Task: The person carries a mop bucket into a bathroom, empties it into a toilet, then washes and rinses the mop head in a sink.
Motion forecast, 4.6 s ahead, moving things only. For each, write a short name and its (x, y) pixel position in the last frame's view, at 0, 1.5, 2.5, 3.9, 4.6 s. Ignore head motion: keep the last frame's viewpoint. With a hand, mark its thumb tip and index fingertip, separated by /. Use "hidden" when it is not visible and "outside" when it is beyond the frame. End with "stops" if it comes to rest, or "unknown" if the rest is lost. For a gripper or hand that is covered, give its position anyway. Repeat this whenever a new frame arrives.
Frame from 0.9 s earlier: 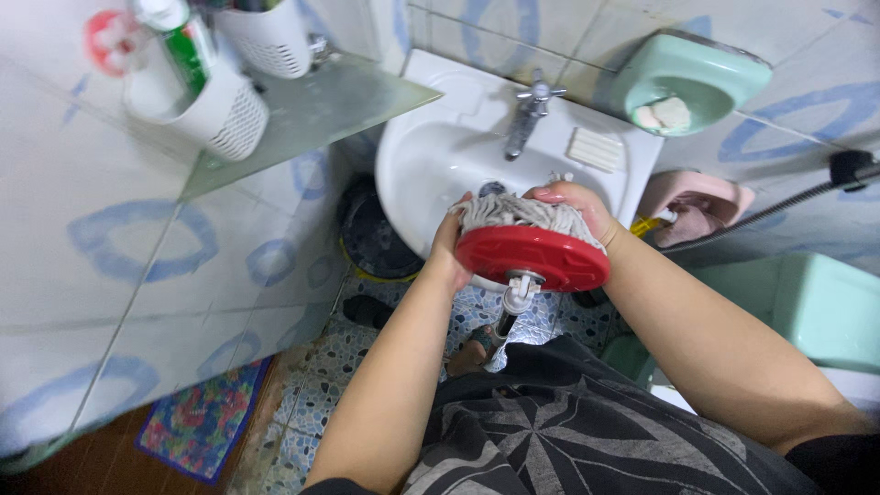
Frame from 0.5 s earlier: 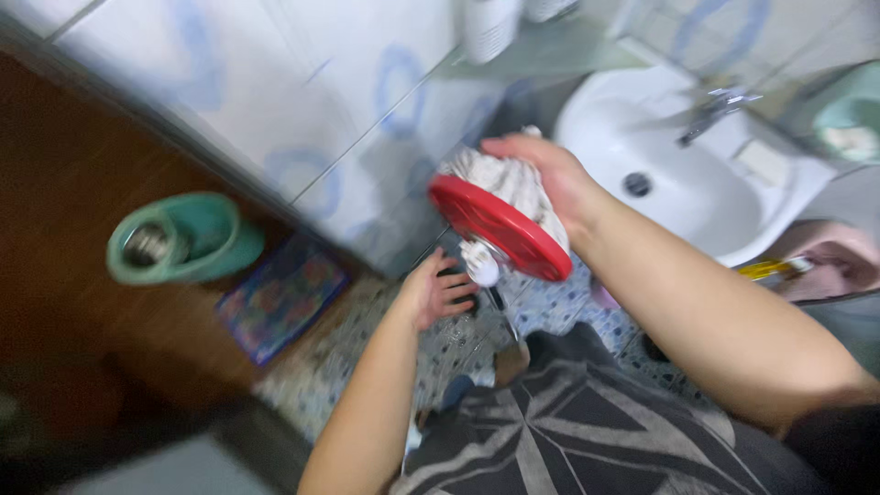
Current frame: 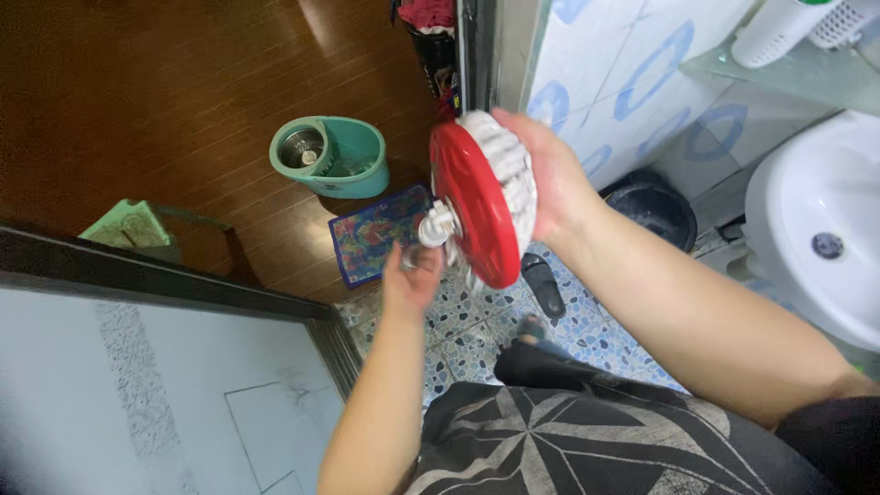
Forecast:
spin mop with red head and metal handle: (470, 206) (224, 17) (232, 50) (378, 85) (389, 84)
left hand: (394, 244)/(422, 239) (261, 124)/(231, 86) (250, 195)/(234, 200) (285, 160)/(291, 160) (423, 179)/(439, 177)
right hand: (501, 108)/(465, 125) outside (209, 35)/(214, 31) (465, 64)/(470, 78) (449, 167)/(452, 169)

